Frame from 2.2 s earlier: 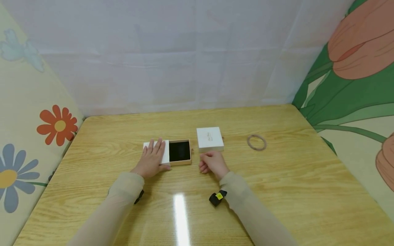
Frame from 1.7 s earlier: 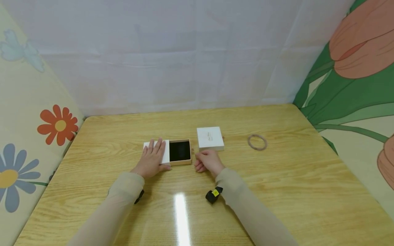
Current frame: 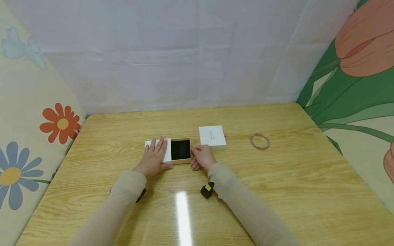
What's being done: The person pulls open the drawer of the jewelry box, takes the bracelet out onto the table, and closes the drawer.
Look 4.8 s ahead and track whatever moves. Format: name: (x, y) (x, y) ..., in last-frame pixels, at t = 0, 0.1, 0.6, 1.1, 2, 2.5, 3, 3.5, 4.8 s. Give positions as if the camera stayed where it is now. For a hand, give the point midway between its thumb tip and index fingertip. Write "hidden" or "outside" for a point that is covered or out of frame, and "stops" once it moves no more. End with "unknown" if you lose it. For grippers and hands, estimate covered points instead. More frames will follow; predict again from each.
right hand: (191, 152) (190, 151) (189, 151) (188, 153) (187, 155) (186, 156) (185, 156) (183, 156) (177, 157)

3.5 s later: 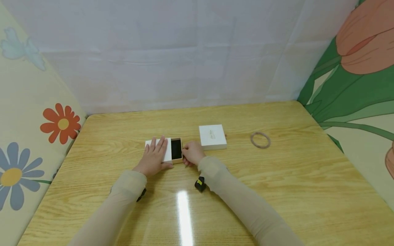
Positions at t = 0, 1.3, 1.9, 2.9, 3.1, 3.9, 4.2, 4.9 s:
right hand: (184, 156) (177, 156) (175, 156) (175, 156) (178, 153) (202, 140) (210, 137) (222, 135)

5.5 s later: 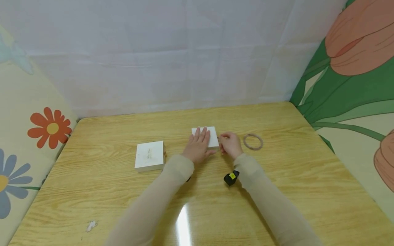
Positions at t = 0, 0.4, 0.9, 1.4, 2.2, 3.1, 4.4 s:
right hand: (221, 137) (221, 138) (219, 138) (223, 140) (226, 141) (233, 140) (239, 139)

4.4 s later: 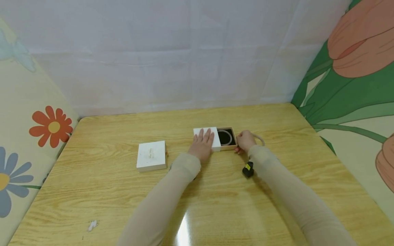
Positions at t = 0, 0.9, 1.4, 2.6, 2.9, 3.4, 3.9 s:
right hand: (240, 140) (243, 140) (243, 138) (232, 134) (232, 133) (230, 132) (236, 131)

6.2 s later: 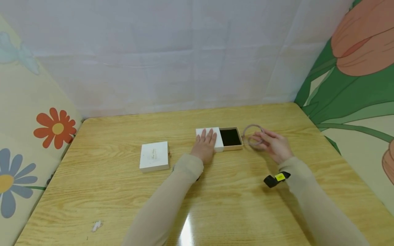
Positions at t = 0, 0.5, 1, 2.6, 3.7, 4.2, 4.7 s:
grayish-purple bracelet: (253, 135) (259, 134) (263, 134) (278, 139) (281, 141) (280, 141) (278, 142)
right hand: (264, 131) (270, 130) (276, 131) (290, 136) (291, 138) (291, 140) (290, 143)

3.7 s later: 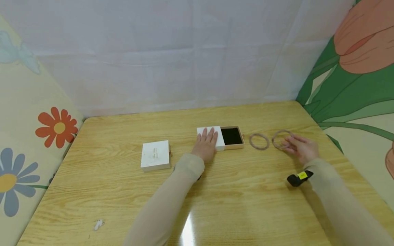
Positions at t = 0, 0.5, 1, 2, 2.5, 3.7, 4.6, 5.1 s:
right hand: (293, 136) (293, 138) (291, 142) (291, 143) (287, 138) (274, 139) (262, 138) (255, 139)

